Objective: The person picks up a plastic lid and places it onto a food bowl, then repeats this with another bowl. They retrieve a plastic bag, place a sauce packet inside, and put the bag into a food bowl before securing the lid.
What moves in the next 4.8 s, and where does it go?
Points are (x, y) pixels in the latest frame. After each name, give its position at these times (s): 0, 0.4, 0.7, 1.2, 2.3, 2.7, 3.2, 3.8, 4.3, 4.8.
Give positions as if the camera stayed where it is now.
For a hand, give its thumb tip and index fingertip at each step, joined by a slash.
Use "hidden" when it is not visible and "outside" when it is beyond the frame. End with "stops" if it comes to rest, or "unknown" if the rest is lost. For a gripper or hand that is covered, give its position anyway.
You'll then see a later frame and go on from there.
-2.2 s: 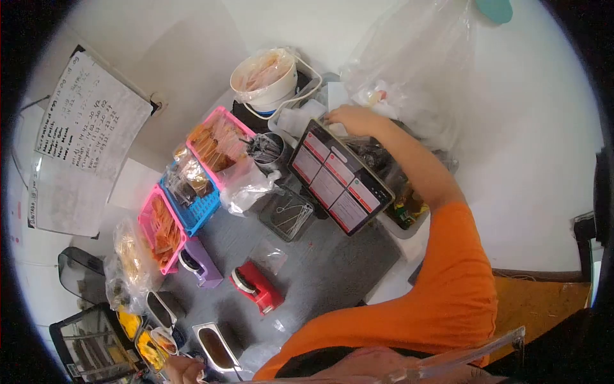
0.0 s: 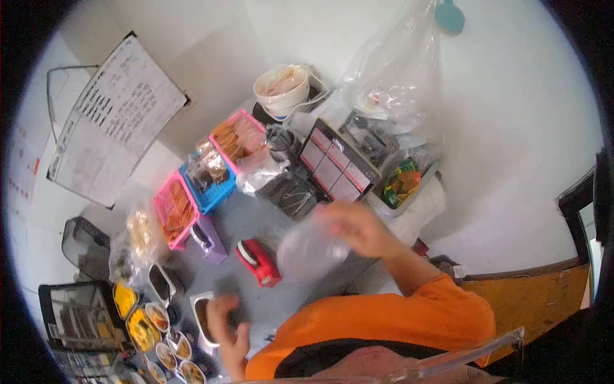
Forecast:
clear round plastic lid: (313, 249) (280, 316) (254, 357) outside (183, 383) (188, 375) stops
clear round plastic lid: (313, 249) (288, 309) (268, 344) outside (243, 341) (232, 352) stops
right hand: (334, 228)/(323, 212) (276, 298)/(269, 288) (257, 330)/(252, 323) outside (239, 345)/(234, 336) (223, 367)/(214, 361) (190, 367)/(183, 362) (187, 369)/(182, 365) stops

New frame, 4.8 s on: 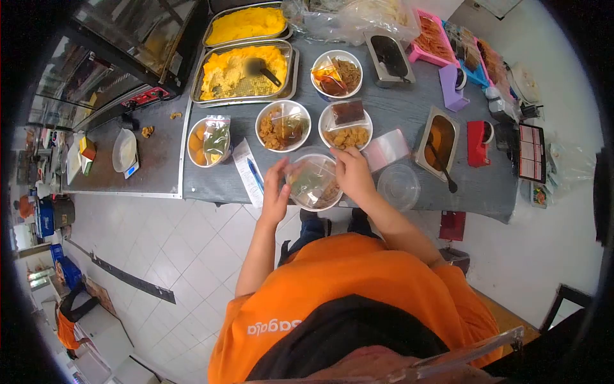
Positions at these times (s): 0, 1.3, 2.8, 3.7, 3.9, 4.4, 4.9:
clear round plastic lid: (314, 180) (316, 180) (318, 184) (384, 188) (429, 178) (473, 164) (473, 164)
clear round plastic lid: hidden hidden hidden hidden hidden (400, 196) (431, 177)
clear round plastic lid: (398, 187) (398, 187) (398, 187) (398, 187) (398, 187) (395, 196) (411, 172)
paper food bowl with green packet: (315, 181) (316, 181) (315, 184) (377, 188) (425, 179) (470, 163) (470, 163)
left hand: (293, 181)/(287, 163) (318, 186)/(298, 166) (293, 194)/(293, 189) (353, 194)/(350, 187) (404, 179)/(401, 168) (390, 200)/(385, 176) (420, 206)/(423, 204)
right hand: (338, 162)/(333, 152) (331, 175)/(331, 155) (416, 184)/(416, 176) (402, 205)/(398, 180) (445, 194)/(442, 183) (412, 187)/(415, 177) (450, 181)/(443, 182)

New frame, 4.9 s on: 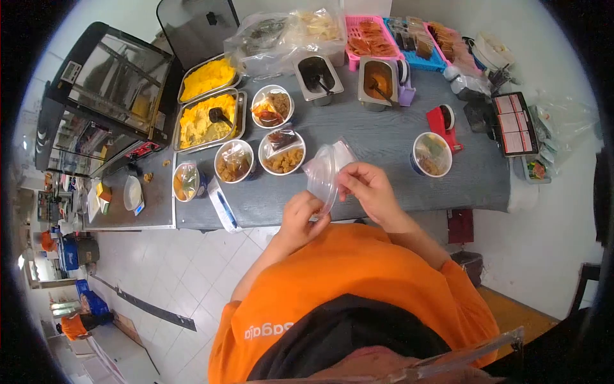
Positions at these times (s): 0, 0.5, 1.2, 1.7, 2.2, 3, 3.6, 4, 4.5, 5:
clear round plastic lid: (324, 179) (334, 177) (351, 182) (368, 193) (309, 175) (284, 188) (281, 194) stops
clear round plastic lid: (322, 179) (335, 175) (327, 184) (352, 128) stops
paper bowl of fried chicken with dark red sauce packet: (282, 152) (282, 152) (282, 152) (282, 150) (286, 184) (285, 190) (285, 196) stops
left hand: (327, 209)/(321, 206) (319, 207)/(315, 186) (314, 187)/(309, 186) (287, 157)/(268, 153) (277, 203)/(267, 199) (267, 190)/(258, 179) (263, 197)/(255, 191) (263, 208)/(260, 200) (264, 206)/(255, 190) (267, 209)/(257, 189)
right hand: (343, 177)/(338, 181) (326, 201)/(321, 197) (343, 206)/(346, 211) (401, 204)/(395, 205) (343, 164)/(348, 172) (307, 165)/(303, 165) (288, 171)/(286, 164) (288, 185)/(286, 172) (288, 183)/(285, 170) (290, 193)/(292, 168)

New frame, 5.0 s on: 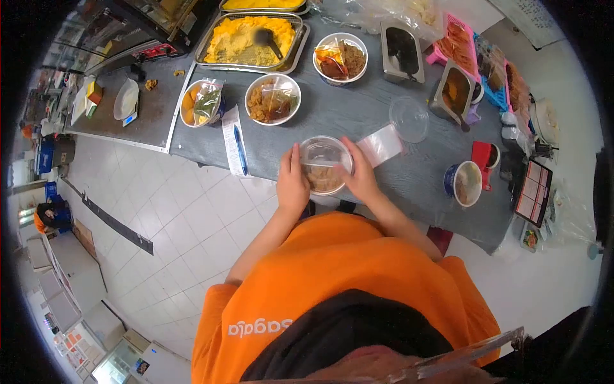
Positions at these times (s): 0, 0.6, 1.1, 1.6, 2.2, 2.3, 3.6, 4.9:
clear round plastic lid: (323, 164) (324, 163) (322, 164) (322, 164) (321, 164) (321, 164) (323, 165) (483, 184)
paper bowl of fried chicken with dark red sauce packet: (323, 166) (324, 166) (322, 166) (322, 165) (321, 166) (321, 166) (322, 167) (478, 184)
left hand: (297, 171)/(296, 145) (297, 169)/(295, 144) (298, 155)/(299, 140) (302, 141)/(303, 143) (316, 159)/(311, 137) (316, 159)/(311, 137) (317, 180)/(299, 151) (330, 128)/(324, 123)
right hand: (334, 165)/(346, 138) (343, 160)/(341, 143) (338, 145)/(334, 138) (334, 137)/(335, 141) (320, 168)/(322, 135) (320, 167)/(322, 136) (330, 188)/(350, 148) (488, 205)/(496, 203)

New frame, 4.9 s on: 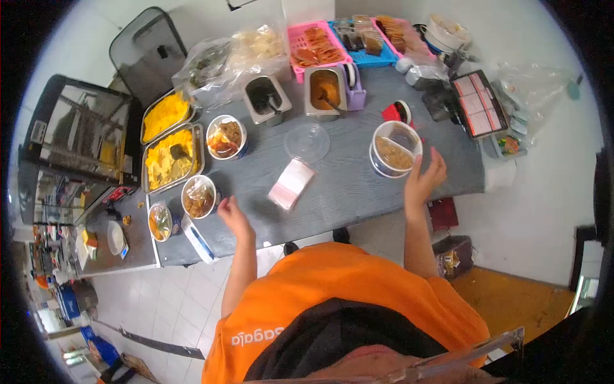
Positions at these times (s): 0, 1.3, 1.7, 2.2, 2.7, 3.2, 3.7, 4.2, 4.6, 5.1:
clear round plastic lid: hidden (275, 202) (275, 220) (288, 214) (287, 229) (262, 223) (234, 220) (236, 213) (245, 212) (238, 216)
clear round plastic lid: (307, 142) (287, 192) (286, 212) (266, 197) (277, 151) stops
paper bowl of fried chicken with brown sauce packet: (200, 197) (200, 197) (200, 197) (200, 197) (200, 196) (222, 208) (235, 218) (238, 213) (246, 212) (239, 217)
left hand: (238, 196)/(234, 194) (276, 233)/(256, 208) (270, 232)/(261, 218) (234, 207)/(234, 207) (201, 213)/(205, 217) (222, 228)/(212, 226) (224, 233)/(222, 231) (222, 222)/(209, 213) (224, 220)/(223, 213) (219, 219)/(217, 216)
right hand: (412, 159)/(421, 151) (277, 208)/(273, 206) (271, 225)/(274, 225) (295, 224)/(300, 231) (320, 214)/(323, 215) (272, 202)/(265, 196) (226, 205)/(228, 195) (237, 199)/(243, 184) (250, 188)/(255, 190) (244, 193)/(249, 192)

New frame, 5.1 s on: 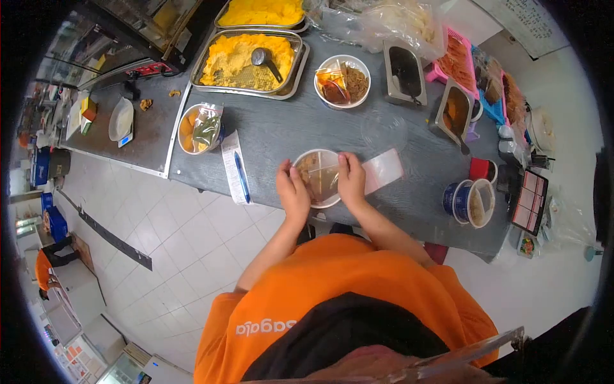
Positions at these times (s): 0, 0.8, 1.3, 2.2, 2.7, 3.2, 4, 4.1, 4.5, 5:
clear round plastic lid: (319, 178) (321, 178) (322, 179) (356, 197) (353, 197) (350, 203) (355, 197) stops
clear round plastic lid: (384, 131) (384, 131) (384, 131) (405, 153) (414, 187) (410, 191) stops
paper bowl of fried chicken with brown sauce packet: (319, 179) (321, 179) (325, 180) (365, 211) (361, 209) (359, 219) (361, 208) (359, 206) (358, 201) (360, 201)
left hand: (295, 170)/(289, 162) (294, 163)/(291, 158) (323, 183)/(314, 156) (357, 223)/(342, 178) (343, 199)/(329, 174) (320, 185)/(316, 173) (343, 198)/(332, 174) (343, 200)/(329, 176) (344, 199)/(330, 173) (345, 198)/(338, 167)
right hand: (339, 157)/(340, 156) (319, 148)/(332, 151) (322, 184)/(323, 155) (425, 169)/(425, 163) (409, 188)/(417, 177) (352, 191)/(360, 173) (341, 223)/(384, 187) (344, 224)/(379, 188) (366, 204)/(371, 188) (365, 173)/(364, 171)

